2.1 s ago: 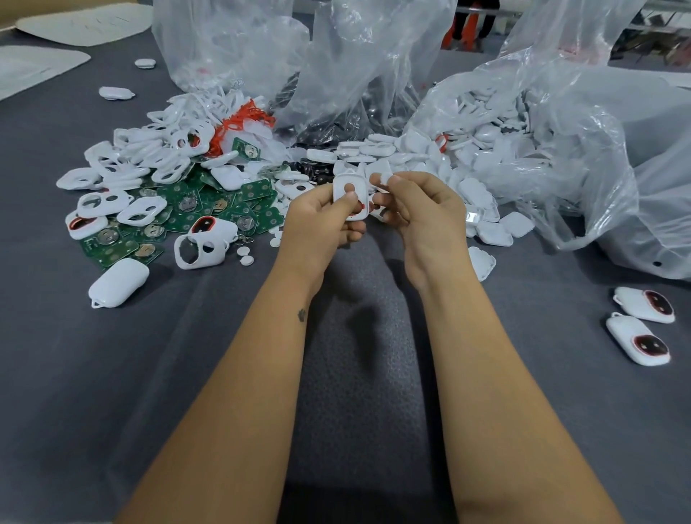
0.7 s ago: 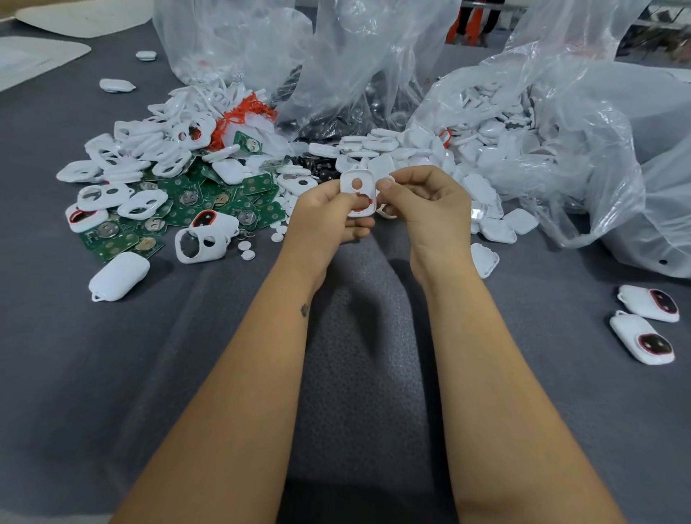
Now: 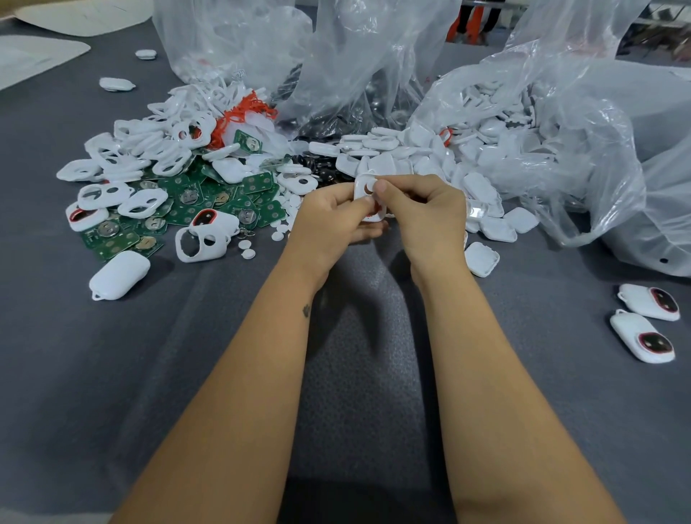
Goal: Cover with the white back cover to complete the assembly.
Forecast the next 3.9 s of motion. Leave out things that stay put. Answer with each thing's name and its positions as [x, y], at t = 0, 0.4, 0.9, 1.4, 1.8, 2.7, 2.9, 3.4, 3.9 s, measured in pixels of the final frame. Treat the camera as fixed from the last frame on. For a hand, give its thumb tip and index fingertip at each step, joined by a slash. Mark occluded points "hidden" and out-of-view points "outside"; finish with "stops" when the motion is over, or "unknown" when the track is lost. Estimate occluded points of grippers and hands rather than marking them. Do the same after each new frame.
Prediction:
left hand: [373, 197]/[390, 190] [369, 200]/[372, 187] [372, 201]/[376, 192] [364, 196]/[377, 189] [358, 193]/[371, 192] [353, 196]/[366, 204] [352, 195]/[365, 204] [365, 211]/[378, 196] [366, 206]/[377, 193]
right hand: [376, 187]/[377, 179] [371, 190]/[374, 181] [376, 181]/[378, 181] [374, 183]/[382, 179] [372, 191]/[370, 191] [366, 205]/[371, 207] [365, 201]/[369, 196] [372, 193]/[363, 179] [381, 190]/[377, 189]

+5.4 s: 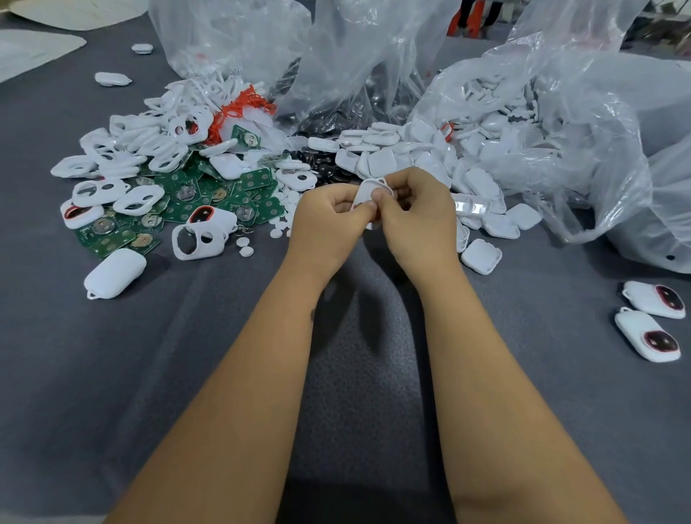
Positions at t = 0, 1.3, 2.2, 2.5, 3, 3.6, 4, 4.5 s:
white casing with red ring: [369, 199] [329, 180] [321, 179] [292, 167] [327, 175] [336, 182] stops
black oval lens: hidden [357, 220] [357, 220] [360, 220] [359, 198] [346, 186] [349, 186] [352, 188]
left hand: [371, 204]/[386, 195] [333, 182]/[337, 171] [322, 183]/[315, 172] [295, 171]/[300, 154] [328, 182]/[336, 171] [338, 187]/[332, 177] [342, 187]/[327, 182] [345, 188]/[347, 181]
right hand: [379, 192]/[378, 189] [389, 190]/[374, 178] [371, 210]/[364, 208] [372, 205]/[366, 193] [366, 201]/[366, 194] [357, 197]/[347, 188] [354, 195]/[344, 189] [355, 190]/[350, 184]

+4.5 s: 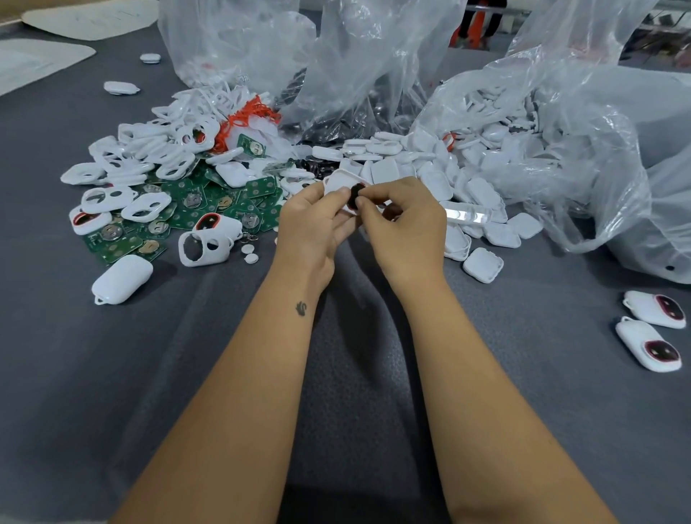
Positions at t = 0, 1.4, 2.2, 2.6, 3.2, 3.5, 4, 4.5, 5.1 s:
white casing with red ring: [344, 191] [277, 181] [274, 162] [267, 164] [294, 173] [300, 177] [300, 177] [337, 183] [366, 202]
black oval lens: [356, 197] [286, 182] [282, 162] [276, 164] [304, 174] [309, 179] [309, 179] [344, 186] [374, 204]
translucent plastic sheet: hidden hidden hidden hidden [338, 154] [343, 205] [342, 218] [394, 185] [413, 166]
left hand: [349, 197]/[352, 191] [278, 189]/[285, 184] [271, 172]/[277, 178] [264, 171]/[270, 159] [295, 179]/[303, 176] [300, 184]/[309, 180] [299, 187]/[306, 182] [335, 186]/[346, 175] [367, 203]/[376, 193]
right hand: [359, 199]/[354, 193] [311, 214]/[304, 204] [326, 144]/[311, 133] [297, 150]/[302, 153] [338, 127]/[339, 117] [370, 162]/[359, 156] [342, 228]/[351, 226] [398, 189]/[390, 194] [415, 180]/[419, 167]

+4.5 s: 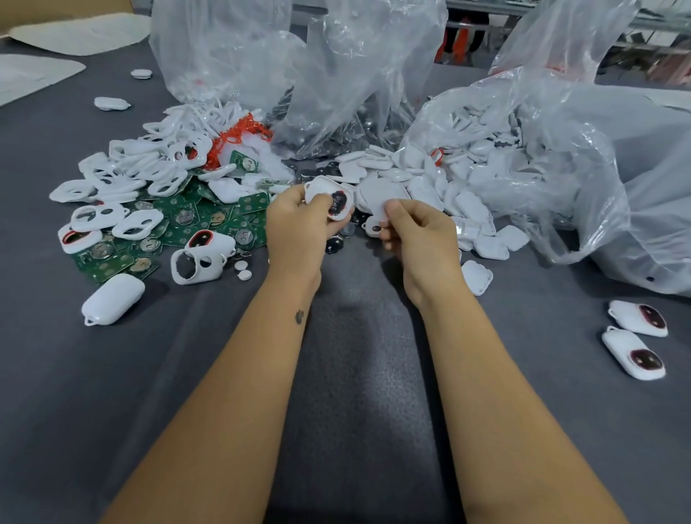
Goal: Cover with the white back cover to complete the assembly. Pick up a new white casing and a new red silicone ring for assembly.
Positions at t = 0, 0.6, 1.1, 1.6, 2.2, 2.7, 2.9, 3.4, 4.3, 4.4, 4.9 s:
white casing with red ring: [329, 199] [358, 217] [355, 213] [358, 217] [354, 214] [354, 207] [353, 207] [359, 211] [365, 213] stops
black oval lens: [337, 202] [366, 220] [364, 215] [366, 217] [363, 213] [364, 208] [363, 204] [369, 209] [373, 212] stops
translucent plastic sheet: [385, 201] [404, 182] [383, 197] [392, 186] [360, 185] [368, 192] [368, 200] [372, 201] [367, 213] stops
left hand: [327, 202]/[338, 192] [359, 218]/[368, 209] [358, 214]/[364, 204] [358, 216]/[362, 207] [351, 206]/[364, 199] [324, 195]/[355, 192] [320, 195]/[355, 193] [327, 196]/[361, 196] [361, 218]/[372, 199] [363, 218]/[375, 198] [364, 221]/[379, 200]
right hand: [389, 205]/[381, 209] [406, 195]/[409, 184] [397, 201]/[408, 177] [404, 197]/[416, 191] [372, 203]/[376, 198] [383, 203]/[386, 199] [385, 207]/[386, 204] [383, 214]/[382, 211] [392, 204]/[390, 206] [381, 211]/[384, 207] [381, 212]/[388, 209]

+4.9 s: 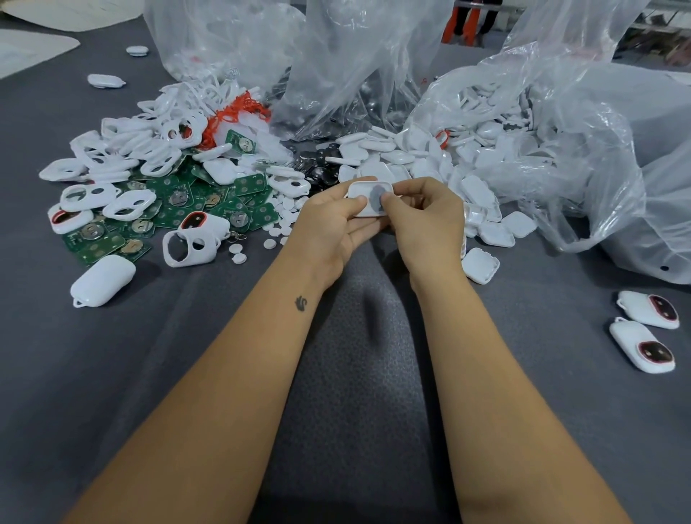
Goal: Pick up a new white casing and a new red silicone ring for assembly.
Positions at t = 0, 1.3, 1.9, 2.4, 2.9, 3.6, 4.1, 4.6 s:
white casing with red ring: [369, 199] [240, 158] [331, 180] [360, 197] stops
black oval lens: [378, 198] [248, 155] [339, 179] [368, 197] hidden hidden hidden hidden
translucent plastic sheet: [370, 199] [242, 158] [332, 180] [361, 197] [357, 198] hidden hidden hidden
green circuit board: hidden hidden [381, 178] [391, 175] [372, 187] [365, 194] stops
left hand: [364, 205]/[380, 182] [241, 174]/[244, 148] [325, 189]/[329, 174] [346, 187]/[365, 183] [334, 179]/[364, 180] [345, 183]/[371, 179] [348, 189]/[376, 182] [366, 196]/[376, 181]
right hand: [382, 194]/[389, 192] [261, 208]/[269, 192] [393, 186]/[380, 179] [407, 181]/[397, 182] [393, 186]/[384, 175] [383, 190]/[386, 177] [379, 190]/[389, 181] [409, 184]/[395, 185]

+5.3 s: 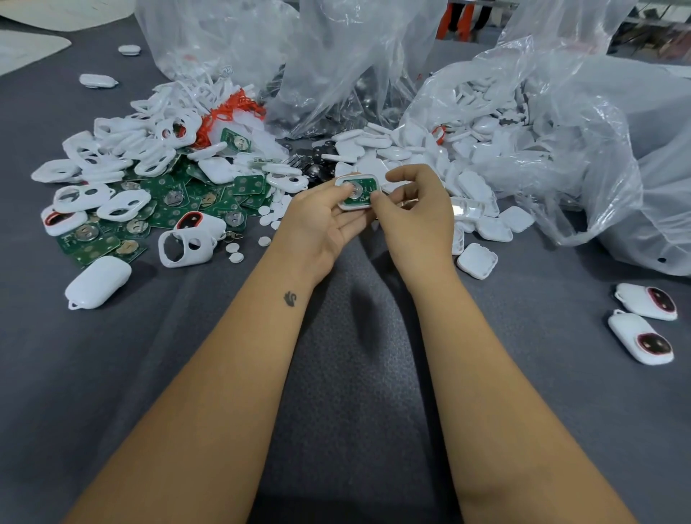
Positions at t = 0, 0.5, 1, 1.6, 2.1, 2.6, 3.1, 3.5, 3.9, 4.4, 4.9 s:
white back cover: hidden hidden hidden hidden hidden hidden [443, 206] [425, 179] [392, 181] [378, 182] [386, 190]
left hand: [351, 191]/[365, 181] [355, 194]/[368, 186] [361, 198]/[373, 186] [356, 199]/[371, 187] [360, 203]/[374, 189] [360, 199]/[372, 184] [357, 199]/[364, 190] [355, 199]/[365, 189] [356, 199]/[365, 186] [356, 200]/[366, 185] [354, 190]/[364, 175]
right hand: [376, 193]/[384, 177] [379, 187]/[382, 181] [397, 181]/[381, 187] [370, 202]/[366, 194] [372, 198]/[368, 194] [386, 179]/[375, 182] [446, 211]/[445, 189] [426, 186]/[427, 172] [393, 186]/[401, 165] [387, 185]/[397, 169] [394, 195]/[393, 171]

